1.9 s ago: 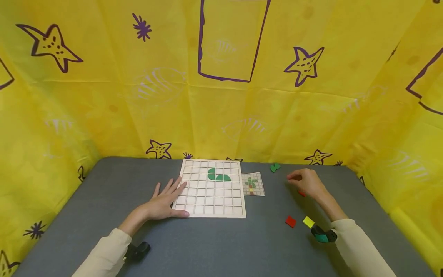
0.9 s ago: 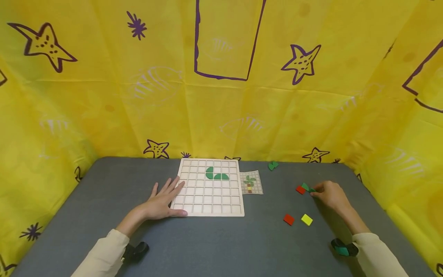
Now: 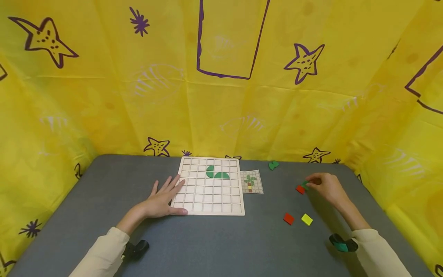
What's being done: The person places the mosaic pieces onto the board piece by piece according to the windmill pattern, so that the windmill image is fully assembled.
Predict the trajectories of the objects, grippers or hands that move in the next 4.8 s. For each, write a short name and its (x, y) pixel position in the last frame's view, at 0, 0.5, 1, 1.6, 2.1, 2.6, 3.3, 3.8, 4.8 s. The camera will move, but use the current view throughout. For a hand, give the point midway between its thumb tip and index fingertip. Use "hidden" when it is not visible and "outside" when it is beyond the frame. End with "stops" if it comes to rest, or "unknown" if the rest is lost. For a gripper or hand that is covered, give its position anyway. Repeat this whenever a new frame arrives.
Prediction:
green quarter-circle tile: (307, 183) (296, 182) (279, 180) (264, 181) (245, 179) (235, 178) (218, 182) stops
right hand: (305, 184) (294, 180) (279, 178) (262, 179) (243, 179) (232, 178) (215, 182) (214, 182) (253, 175)

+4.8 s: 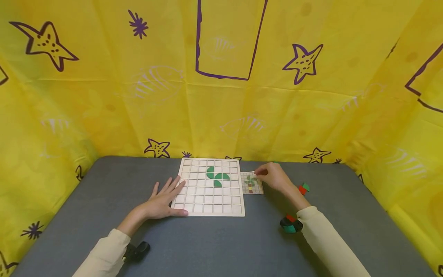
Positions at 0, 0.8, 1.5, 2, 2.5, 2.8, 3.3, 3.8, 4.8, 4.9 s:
green quarter-circle tile: (306, 187) (306, 187) (306, 187) (307, 187) (305, 185) (299, 182) (282, 180) (263, 181) (224, 189) (220, 189)
right hand: (254, 176) (293, 178) (303, 189) (306, 189) (306, 185) (299, 181) (282, 179) (262, 180) (222, 188) (219, 189)

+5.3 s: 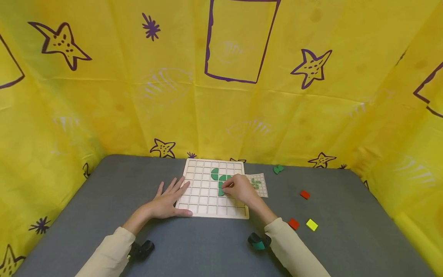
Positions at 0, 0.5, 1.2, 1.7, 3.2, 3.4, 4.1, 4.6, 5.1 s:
green quarter-circle tile: (276, 170) (276, 170) (276, 170) (276, 170) (277, 172) (276, 171) (275, 170) (268, 167) (255, 169)
right hand: (219, 191) (218, 191) (218, 191) (236, 177) (274, 172) (275, 172) (274, 171) (265, 165) (252, 167)

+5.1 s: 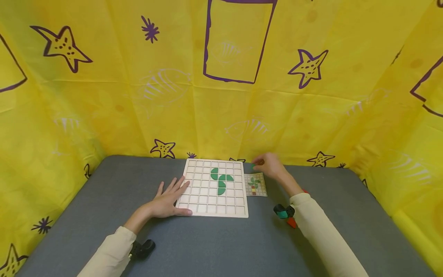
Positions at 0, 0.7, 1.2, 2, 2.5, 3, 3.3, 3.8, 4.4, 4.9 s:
green quarter-circle tile: (254, 168) (234, 172) (222, 177) (213, 183) stops
right hand: (251, 167) (232, 172) (221, 175) (210, 182) (208, 182) (226, 173) (240, 170) (255, 167) (275, 164) (280, 168)

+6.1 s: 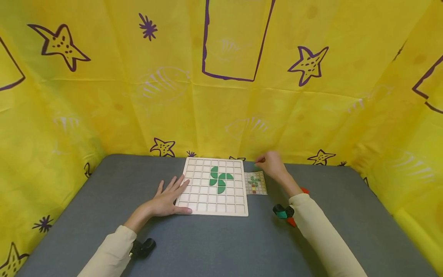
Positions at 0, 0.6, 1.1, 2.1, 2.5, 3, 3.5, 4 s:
green quarter-circle tile: (257, 165) (231, 172) (213, 176) (204, 182) stops
right hand: (253, 165) (229, 173) (211, 178) (197, 182) (200, 181) (223, 174) (251, 174) (278, 177)

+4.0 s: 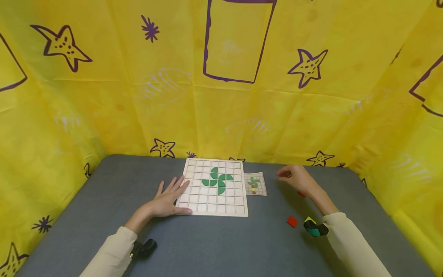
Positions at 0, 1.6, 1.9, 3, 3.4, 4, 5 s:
red square tile: (302, 194) (299, 191) (294, 189) (248, 184) (230, 187) (214, 190) (212, 190)
right hand: (277, 178) (298, 191) (291, 187) (246, 186) (228, 187) (214, 190) (208, 193)

